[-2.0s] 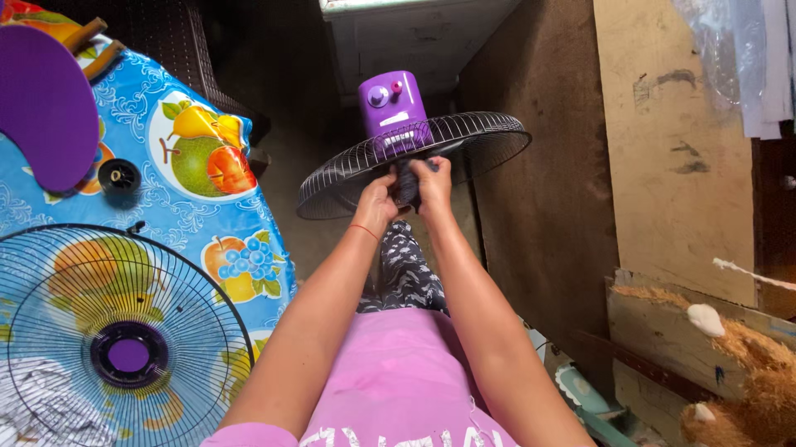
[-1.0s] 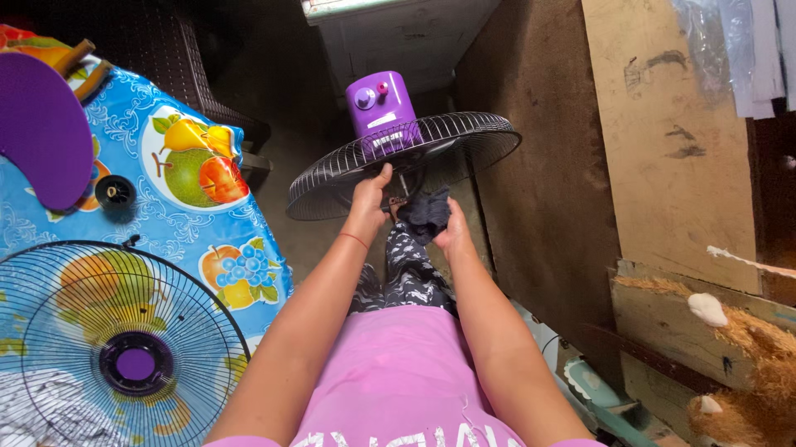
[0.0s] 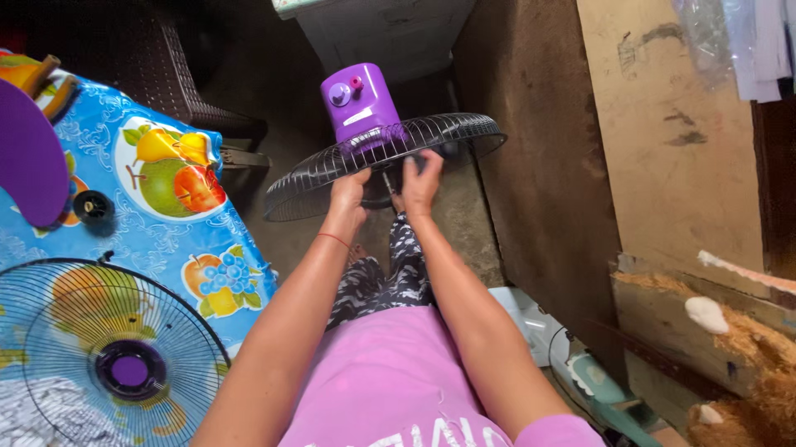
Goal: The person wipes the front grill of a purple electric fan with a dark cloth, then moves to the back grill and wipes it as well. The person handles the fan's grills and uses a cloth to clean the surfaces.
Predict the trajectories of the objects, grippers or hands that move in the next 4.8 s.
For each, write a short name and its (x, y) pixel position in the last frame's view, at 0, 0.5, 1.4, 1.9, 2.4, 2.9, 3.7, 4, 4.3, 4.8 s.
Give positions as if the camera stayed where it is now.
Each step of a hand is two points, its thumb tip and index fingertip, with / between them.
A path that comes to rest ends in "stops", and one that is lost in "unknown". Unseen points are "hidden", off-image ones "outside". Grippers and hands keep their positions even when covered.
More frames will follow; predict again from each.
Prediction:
dark grey cloth: (429, 158) (430, 179) (161, 208) (192, 230) stops
purple fan with black rear grill: (376, 140) (376, 142) (375, 132) (387, 142) (385, 146) (383, 148) (372, 159) stops
black grill lock nut: hidden hidden (380, 159) (392, 170) (394, 163) (393, 164) (392, 164) (393, 159) (394, 155) (393, 162)
left hand: (369, 165)/(373, 163) (369, 164)/(372, 168) (182, 244)/(158, 227) (312, 241)/(268, 171) (302, 189)/(323, 156) stops
right hand: (414, 158)/(427, 154) (432, 171)/(446, 165) (408, 210)/(407, 207) (379, 180)/(410, 168) (380, 173)/(409, 163) (378, 169)/(409, 155) (394, 161)/(392, 160) (403, 146)/(391, 153) (406, 149)/(390, 155) (384, 169)/(409, 152)

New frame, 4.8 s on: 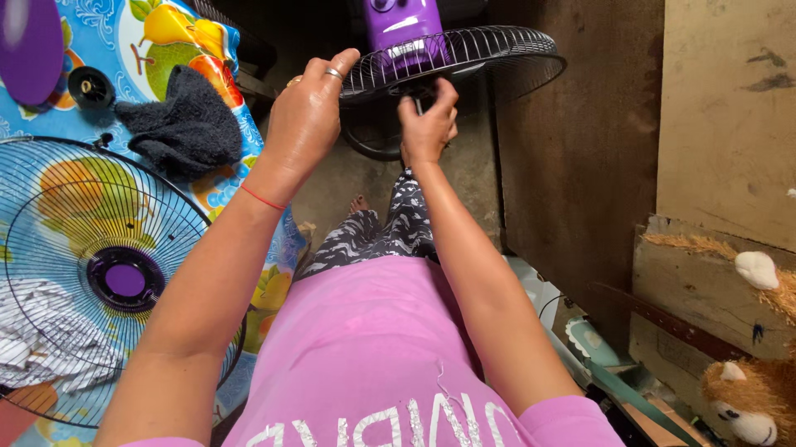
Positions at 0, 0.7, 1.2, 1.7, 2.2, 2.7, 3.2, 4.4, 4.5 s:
dark grey cloth: (184, 125) (184, 125) (184, 125) (184, 125) (184, 125) (184, 125) (167, 137) (473, 232) (471, 239)
left hand: (324, 95)/(354, 53) (325, 93)/(353, 53) (325, 93)/(353, 53) (326, 93)/(355, 53) (328, 92)/(355, 54) (330, 92)/(357, 52) (198, 129)/(157, 85) (392, 134)/(402, 139) (396, 111)/(411, 119)
right hand: (409, 98)/(438, 83) (429, 82)/(425, 89) (435, 86)/(420, 100) (427, 87)/(407, 100) (401, 104)/(433, 87) (438, 110)/(443, 113) (320, 217)/(334, 234) (497, 201)/(463, 211) (490, 205)/(461, 215)

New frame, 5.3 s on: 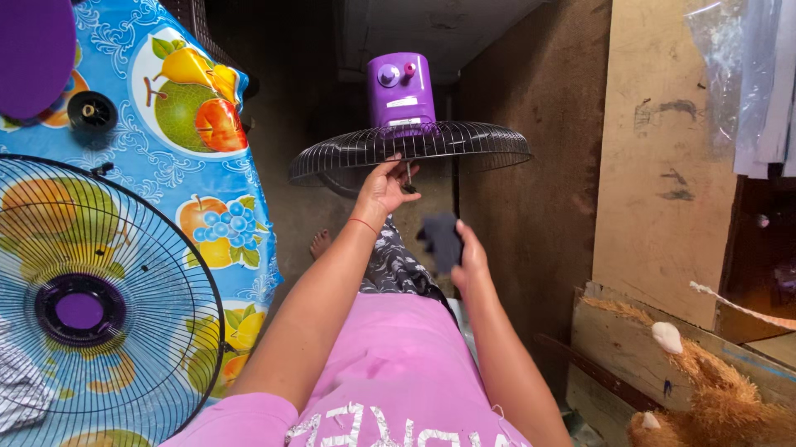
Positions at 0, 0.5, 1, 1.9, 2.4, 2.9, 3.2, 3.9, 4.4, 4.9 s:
dark grey cloth: (440, 241) (412, 172) (412, 177) (438, 238) (390, 193) (374, 211) (247, 148) (233, 165) stops
purple fan with black rear grill: (407, 139) (404, 136) (405, 139) (408, 140) (408, 132) (407, 133) (413, 128) (409, 124) (420, 124) (431, 126)
left hand: (396, 157)/(398, 156) (392, 157)/(393, 156) (392, 156)/(395, 156) (373, 187)/(376, 192) (389, 172)/(390, 163) (373, 214)/(376, 203) (268, 180)/(258, 150) (378, 177)/(370, 106) (351, 153)/(377, 119) (352, 152)/(379, 124)
right hand: (458, 223)/(445, 222) (409, 177)/(412, 148) (413, 177)/(420, 153) (444, 221)/(447, 219) (428, 182)/(423, 177) (423, 153)/(410, 159) (427, 149)/(413, 154) (432, 146)/(408, 150) (429, 145)/(419, 149) (423, 143)/(419, 148)

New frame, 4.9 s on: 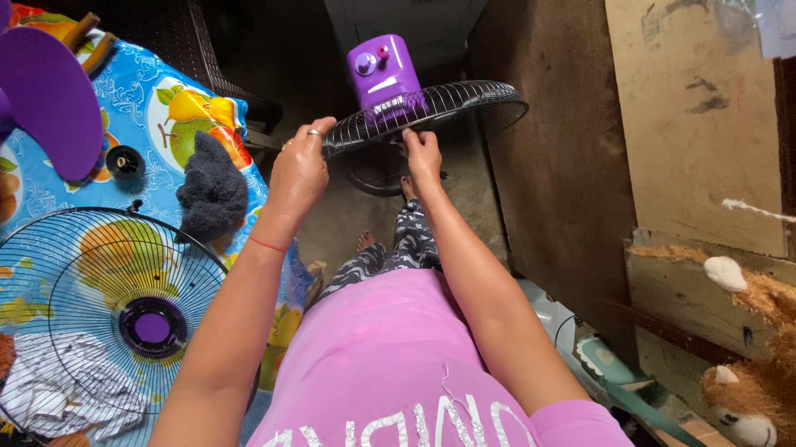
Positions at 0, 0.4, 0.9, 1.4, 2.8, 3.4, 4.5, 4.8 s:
right hand: (409, 131)/(409, 137) (419, 123)/(393, 135) (387, 141)/(409, 132) (414, 133)/(410, 143) (410, 138)/(417, 136) (405, 130)/(399, 140) (416, 128)/(396, 140) (422, 128)/(395, 142)

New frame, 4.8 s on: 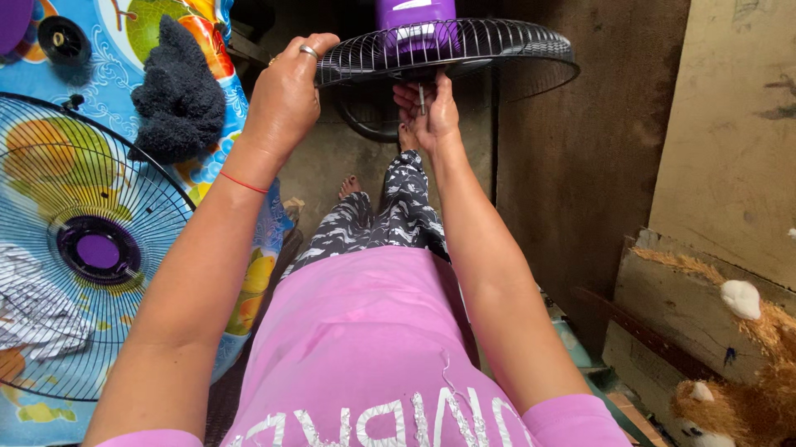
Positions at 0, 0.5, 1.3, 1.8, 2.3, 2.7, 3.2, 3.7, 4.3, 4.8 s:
left hand: (304, 76)/(331, 39) (304, 76)/(334, 40) (291, 85)/(316, 44) (293, 83)/(317, 45) (290, 85)/(316, 44) (291, 86)/(318, 47) (293, 84)/(319, 46) (290, 84)/(317, 46) (285, 84)/(316, 44) (296, 81)/(324, 43)
right hand: (442, 72)/(406, 83) (427, 75)/(427, 88) (444, 77)/(397, 80) (434, 74)/(442, 76) (425, 67)/(441, 81) (427, 66)/(427, 84) (411, 81)/(446, 83) (408, 76)/(433, 96) (440, 67)/(406, 85) (403, 81)/(442, 88)

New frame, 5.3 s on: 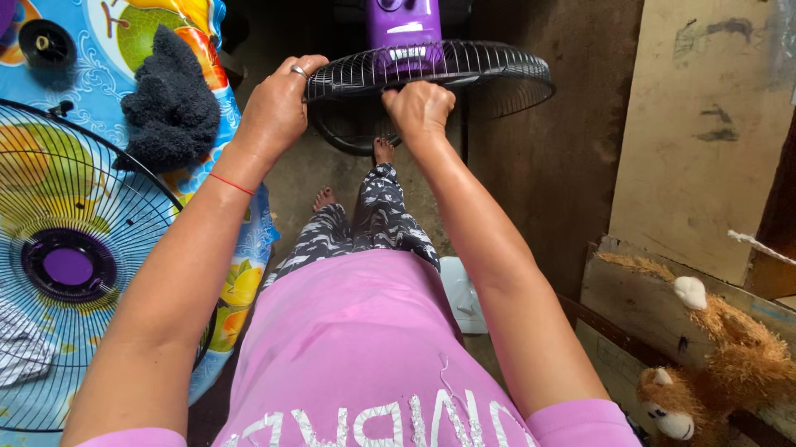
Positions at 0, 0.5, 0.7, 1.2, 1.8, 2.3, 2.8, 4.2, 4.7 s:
purple fan with black rear grill: (410, 62) (407, 63) (410, 66) (413, 65) (416, 63) (419, 64) (425, 77) (419, 53) (425, 55)
left hand: (295, 92)/(325, 60) (292, 91)/(323, 60) (293, 91)/(324, 59) (297, 95)/(326, 58) (333, 81)/(370, 44) (333, 79)/(372, 49) (325, 79)/(360, 53) (429, 90)/(427, 17) (426, 63)/(434, 7)
right hand: (391, 91)/(416, 112) (402, 89)/(422, 114) (405, 91)/(423, 114) (404, 100)/(429, 106) (398, 91)/(411, 106) (400, 89)/(398, 95) (446, 166)/(449, 158) (429, 86)/(392, 95) (429, 83)/(379, 90)

